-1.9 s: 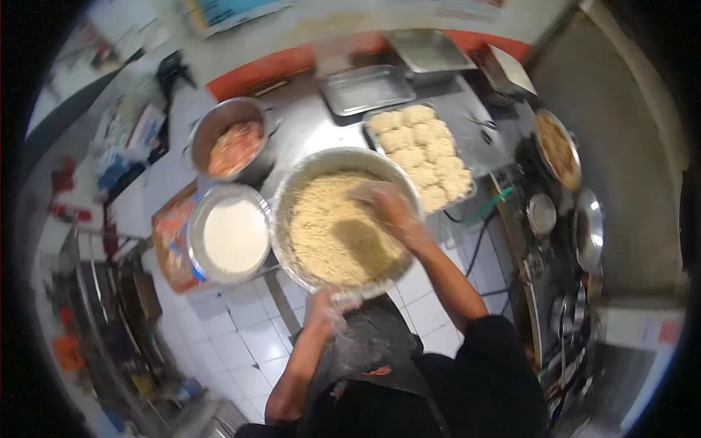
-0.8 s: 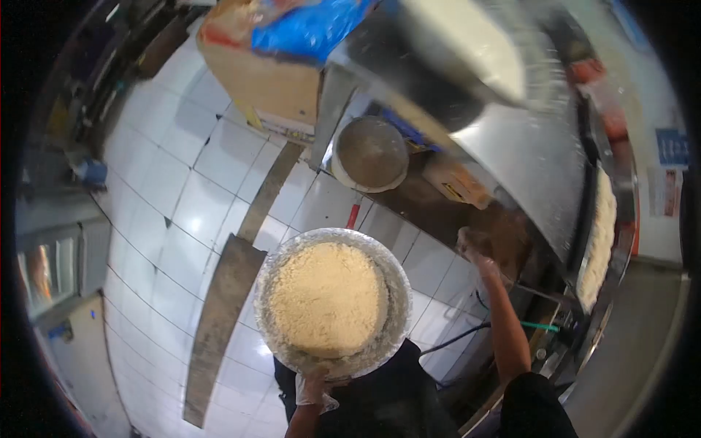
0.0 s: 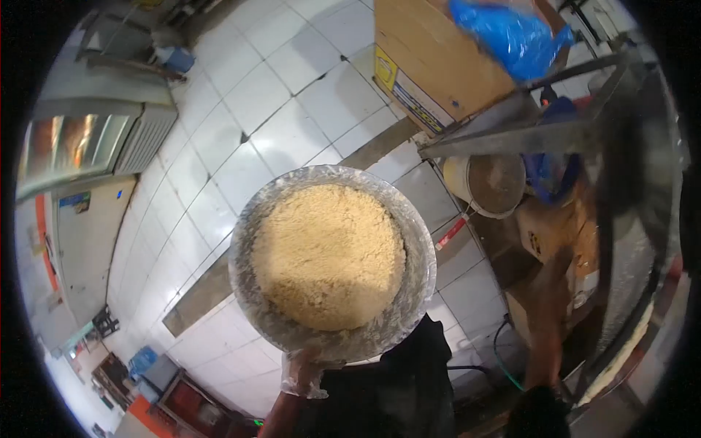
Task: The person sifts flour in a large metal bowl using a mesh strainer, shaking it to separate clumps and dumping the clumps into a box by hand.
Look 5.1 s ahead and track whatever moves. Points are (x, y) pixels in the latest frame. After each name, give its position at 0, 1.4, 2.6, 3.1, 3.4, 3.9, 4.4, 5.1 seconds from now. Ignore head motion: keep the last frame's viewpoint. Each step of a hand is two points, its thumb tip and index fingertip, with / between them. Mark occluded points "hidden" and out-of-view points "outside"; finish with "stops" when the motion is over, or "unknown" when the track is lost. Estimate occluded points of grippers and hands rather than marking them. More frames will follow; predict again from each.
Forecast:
large metal bowl of flour: (333, 264) (407, 86) outside outside outside stops
mesh strainer with handle: hidden (537, 47) outside outside outside outside outside outside
left hand: (314, 353)/(314, 345) (348, 187)/(351, 176) outside outside outside outside outside outside
right hand: (557, 231)/(565, 227) (564, 98)/(558, 78) (475, 16)/(477, 23) (460, 8)/(464, 17) (457, 3)/(465, 12) outside/(462, 2) outside/(457, 8) (452, 19)/(458, 18)

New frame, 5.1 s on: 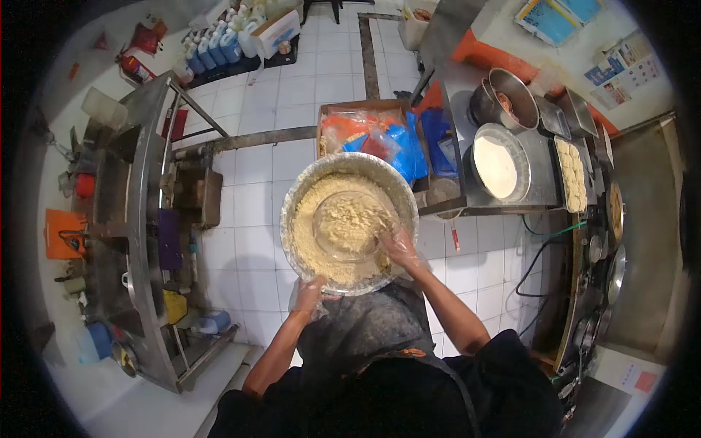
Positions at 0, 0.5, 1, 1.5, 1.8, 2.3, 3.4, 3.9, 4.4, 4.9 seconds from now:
large metal bowl of flour: (349, 223) (352, 219) (347, 207) (337, 179) (332, 196) (335, 195) (342, 179) (343, 187) (338, 189) (340, 196)
mesh strainer with handle: (352, 224) (360, 201) (356, 201) (374, 143) (383, 126) (378, 124) (334, 184) (342, 180) (337, 183) (334, 189)
left hand: (322, 276)/(323, 273) (323, 269)/(324, 267) (318, 258)/(319, 255) (315, 223)/(318, 225) (320, 236)/(324, 237) (328, 235)/(328, 234) (321, 214)/(320, 207) (302, 217)/(309, 218) (308, 219)/(307, 215) (292, 228)/(310, 231)
right hand: (385, 234)/(383, 223) (383, 225)/(382, 211) (381, 213)/(383, 200) (384, 163)/(392, 153) (402, 133)/(408, 124) (399, 129)/(400, 118) (352, 185)/(355, 185) (359, 189)/(361, 185) (355, 192)/(358, 189) (355, 195)/(356, 192)

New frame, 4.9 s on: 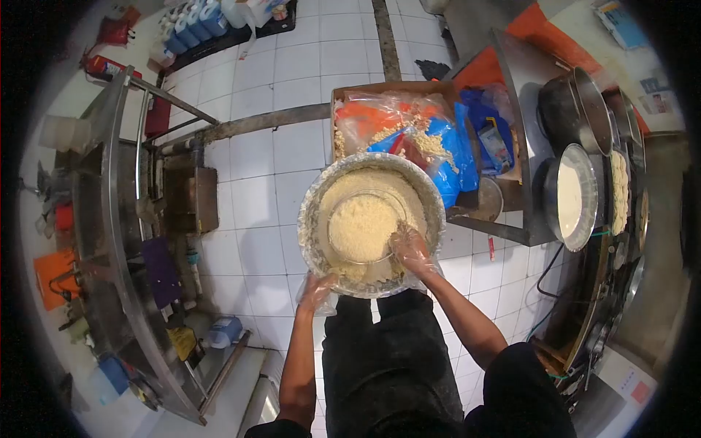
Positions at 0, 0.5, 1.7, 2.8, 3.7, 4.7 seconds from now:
mesh strainer with handle: (366, 226) (372, 217) (376, 209) (434, 126) (371, 242) (379, 226)
left hand: (309, 275)/(332, 273) (314, 274)/(331, 272) (325, 278)/(329, 270) (332, 275)/(328, 260) (335, 266)/(336, 259) (314, 273)/(330, 264)
right hand: (397, 235)/(397, 228) (395, 235)/(395, 229) (402, 230)/(401, 217) (458, 147)/(464, 132) (398, 254)/(398, 239) (412, 231)/(411, 214)

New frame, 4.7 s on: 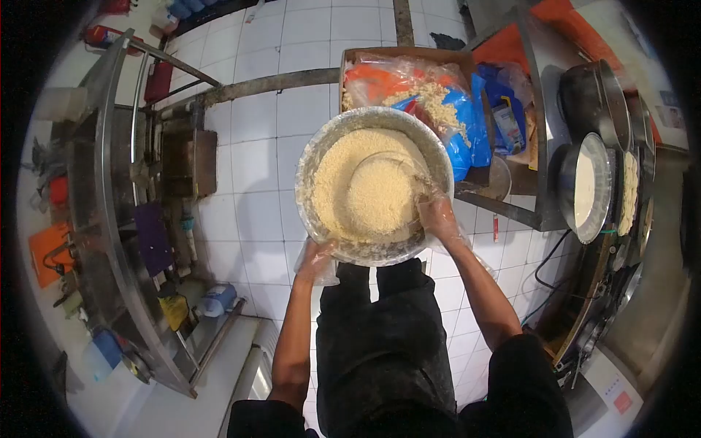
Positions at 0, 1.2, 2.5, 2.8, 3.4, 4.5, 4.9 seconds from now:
mesh strainer with handle: (386, 193) (375, 193) (451, 121) (451, 100) (340, 199) (376, 192) (379, 189)
right hand: (421, 200)/(421, 183) (412, 192)/(413, 174) (465, 156)/(485, 133) (475, 131)/(488, 111) (380, 210)/(361, 192) (406, 202)/(408, 187) (409, 196)/(413, 181)

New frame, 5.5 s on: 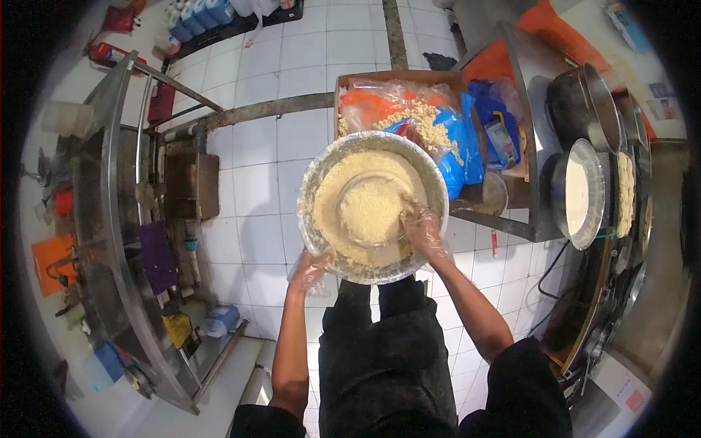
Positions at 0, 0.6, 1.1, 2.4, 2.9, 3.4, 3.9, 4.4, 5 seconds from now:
mesh strainer with handle: (376, 208) (377, 209) (375, 221) (343, 196) (356, 219) (378, 213) (381, 211) (376, 218) (372, 226)
left hand: (318, 254)/(322, 242) (309, 251)/(322, 245) (312, 253)/(323, 247) (332, 257)/(327, 243) (333, 261)/(330, 243) (337, 261)/(329, 241) (325, 254)/(328, 241) (326, 251)/(325, 237) (327, 257)/(324, 239)
right hand: (407, 216)/(408, 201) (407, 220)/(408, 203) (415, 217)/(413, 199) (375, 203)/(355, 184) (383, 234)/(388, 225) (408, 222)/(410, 208) (411, 219)/(414, 204) (406, 221)/(410, 207) (406, 224)/(406, 205)

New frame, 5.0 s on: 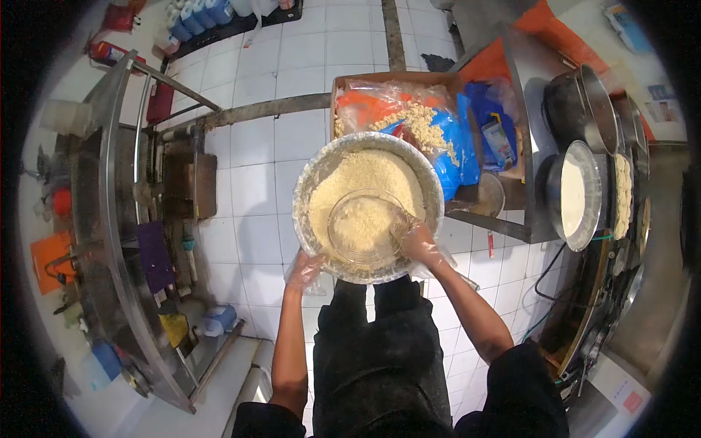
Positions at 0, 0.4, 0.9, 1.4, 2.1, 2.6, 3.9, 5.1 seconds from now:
large metal bowl of flour: (368, 207) (368, 208) (367, 208) (372, 214) (359, 193) (368, 190) (370, 195) (370, 198)
mesh strainer with handle: (367, 227) (369, 220) (444, 111) (473, 114) (397, 152) (380, 194) (402, 205) (403, 197)
left hand: (322, 257)/(320, 240) (322, 257)/(320, 242) (322, 254)/(321, 240) (335, 284)/(334, 270) (338, 257)/(336, 248) (349, 246)/(342, 236) (310, 247)/(327, 243) (307, 243)/(324, 243)
right hand: (400, 225)/(400, 206) (405, 220)/(408, 196) (465, 132)/(477, 109) (485, 143)/(491, 132) (433, 166)/(420, 134) (409, 205)/(396, 176) (428, 215)/(430, 198) (428, 217)/(427, 202)

